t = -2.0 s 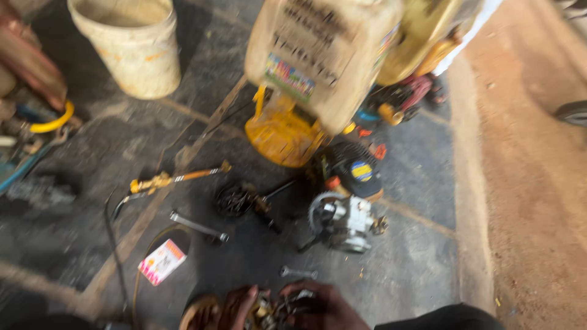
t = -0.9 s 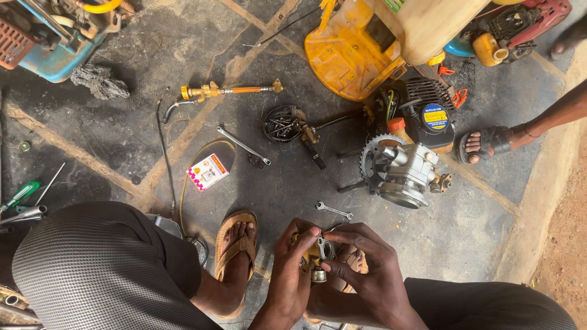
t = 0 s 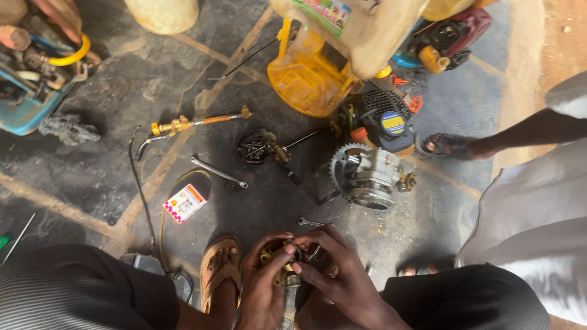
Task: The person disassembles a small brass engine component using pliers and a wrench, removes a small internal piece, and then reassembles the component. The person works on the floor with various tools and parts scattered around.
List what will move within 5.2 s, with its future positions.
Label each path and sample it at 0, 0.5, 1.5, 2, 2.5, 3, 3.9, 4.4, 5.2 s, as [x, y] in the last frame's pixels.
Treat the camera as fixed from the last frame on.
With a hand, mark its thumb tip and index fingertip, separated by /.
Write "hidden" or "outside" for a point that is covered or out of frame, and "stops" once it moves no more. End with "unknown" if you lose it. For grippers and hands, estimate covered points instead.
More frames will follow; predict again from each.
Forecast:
brass pump cylinder head: [284, 264] [289, 255] [334, 156] [342, 157] [339, 155] [334, 158] [332, 156] [333, 161] [329, 155]
silver pump housing with gear: [369, 176] [369, 176] [369, 176] [369, 176] [369, 176] [363, 179] [360, 177] [356, 178] [355, 176]
left hand: [288, 247]/[288, 237] [290, 232]/[292, 228] [341, 149]/[339, 146] [350, 153]/[345, 152] [347, 153]/[338, 152] [345, 158]/[337, 157] [344, 157]/[337, 154] [342, 154]/[336, 160] [342, 150]/[330, 150]
right hand: [294, 269]/[296, 240] [407, 288]/[417, 238] [412, 276]/[425, 243] [394, 280]/[408, 247] [507, 262]/[478, 211] [367, 219]/[379, 159] [354, 204]/[374, 155] [359, 173]/[370, 154] [358, 174]/[368, 154]

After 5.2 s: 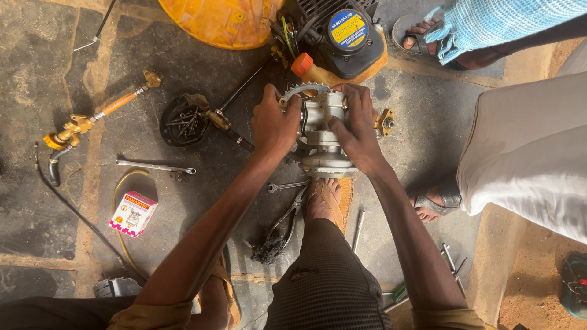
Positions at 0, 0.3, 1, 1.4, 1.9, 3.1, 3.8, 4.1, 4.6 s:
brass pump cylinder head: [285, 106] [287, 107] [290, 112] [288, 117] [285, 118] [292, 119] [290, 107] stops
left hand: [299, 94]/[284, 99] [300, 96]/[287, 105] [303, 102]/[299, 106] [304, 107]/[295, 109] [285, 80]/[281, 95] [302, 93]/[297, 105] [310, 108]/[298, 104] [313, 114]/[300, 106] [312, 116]/[299, 108]
right hand: [329, 123]/[336, 88] [328, 124]/[336, 88] [326, 122]/[333, 87] [326, 122]/[332, 88] [325, 124]/[331, 90] [325, 122]/[334, 88] [323, 120]/[331, 87] [334, 109]/[336, 82] [368, 127]/[368, 117]

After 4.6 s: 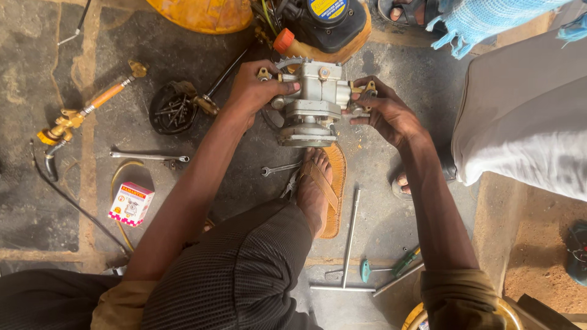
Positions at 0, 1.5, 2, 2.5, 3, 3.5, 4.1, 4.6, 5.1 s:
brass pump cylinder head: [269, 81] [265, 77] [256, 82] [261, 95] stops
brass pump cylinder head: [363, 97] [364, 103] [389, 186] [385, 192] [342, 168] [327, 176] [311, 136] [288, 162] [282, 248]
small grey gasket: hidden hidden [385, 180] [386, 189] hidden hidden [301, 130] [280, 163] hidden
left hand: [295, 90]/[282, 84] [293, 88]/[281, 80] [282, 85]/[268, 77] [332, 99]/[314, 60] [335, 122]/[364, 143] [342, 129]/[347, 166] [304, 91]/[334, 117] [263, 124]/[300, 123] [258, 212]/[290, 176]
right hand: [353, 98]/[353, 88] [353, 101]/[356, 94] [398, 182]/[390, 169] [399, 190]/[385, 175] [338, 165]/[359, 137] [360, 118]/[369, 78] [363, 137]/[364, 117] [381, 278]/[369, 255] [314, 308]/[244, 282]

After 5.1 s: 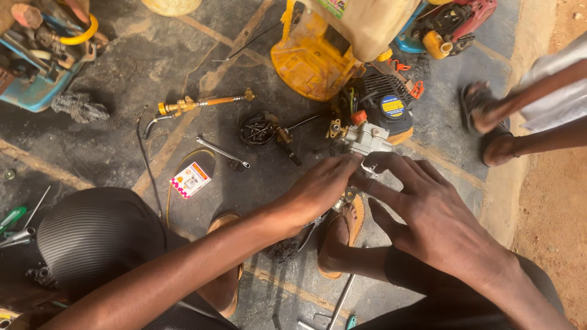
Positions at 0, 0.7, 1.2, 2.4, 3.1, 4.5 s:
brass pump cylinder head: [345, 196] [345, 197] [328, 213] [334, 200] [356, 221] [331, 211]
small grey gasket: hidden hidden [317, 207] hidden [287, 178] [287, 178]
left hand: [355, 157]/[363, 158] [348, 185]/[341, 213] [330, 179]/[339, 211] [342, 212]/[334, 182] [348, 222]/[356, 202] [326, 178]/[329, 195]
right hand: [377, 216]/[352, 175] [347, 225]/[338, 201] [338, 220]/[330, 198] [355, 217]/[366, 190] [374, 227]/[385, 210] [363, 227]/[348, 209]

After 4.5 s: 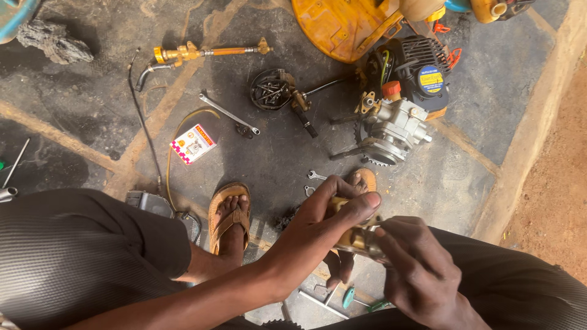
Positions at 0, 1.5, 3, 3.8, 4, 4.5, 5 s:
brass pump cylinder head: [358, 231] [335, 185] [353, 187] [346, 190] [346, 195] [353, 192] [359, 197]
steel pliers: hidden hidden [384, 245] [357, 242] [359, 243] [374, 240] [369, 246]
left hand: [365, 201]/[357, 210] [358, 165]/[343, 178] [378, 210]/[378, 166] [369, 208]/[355, 163] [367, 207]/[356, 160] [374, 197]/[364, 154] [378, 199]/[367, 161]
right hand: [388, 247]/[380, 233] [329, 174]/[312, 177] [394, 320]/[354, 263] [357, 295]/[350, 248] [350, 295]/[345, 247] [354, 294]/[340, 276] [348, 297]/[336, 283]

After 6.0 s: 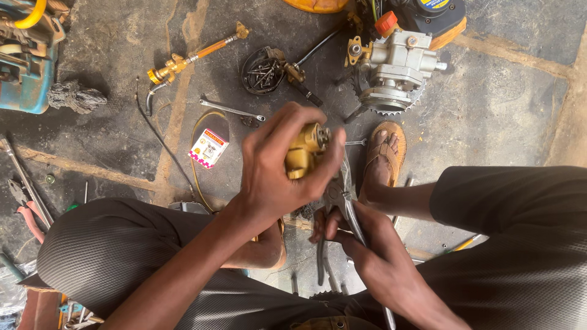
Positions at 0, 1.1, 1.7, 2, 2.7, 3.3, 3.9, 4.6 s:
brass pump cylinder head: [305, 150] [308, 118] [315, 126] [307, 143] [314, 174] [308, 167] [313, 159] [334, 181]
steel pliers: [341, 202] [341, 172] [337, 183] [341, 195] [338, 210] [330, 203] [341, 195] [362, 198]
left hand: [337, 136]/[322, 130] [323, 87]/[315, 115] [337, 95]/[325, 118] [330, 114]/[329, 119] [339, 163]/[332, 152] [332, 145]/[327, 144] [323, 131]/[325, 140] [337, 145]/[325, 181]
right hand: [344, 244]/[329, 235] [344, 211]/[329, 198] [328, 214]/[315, 199] [337, 234]/[323, 207] [345, 251]/[333, 239] [329, 240]/[310, 205] [327, 219]/[316, 197] [357, 188]/[367, 170]

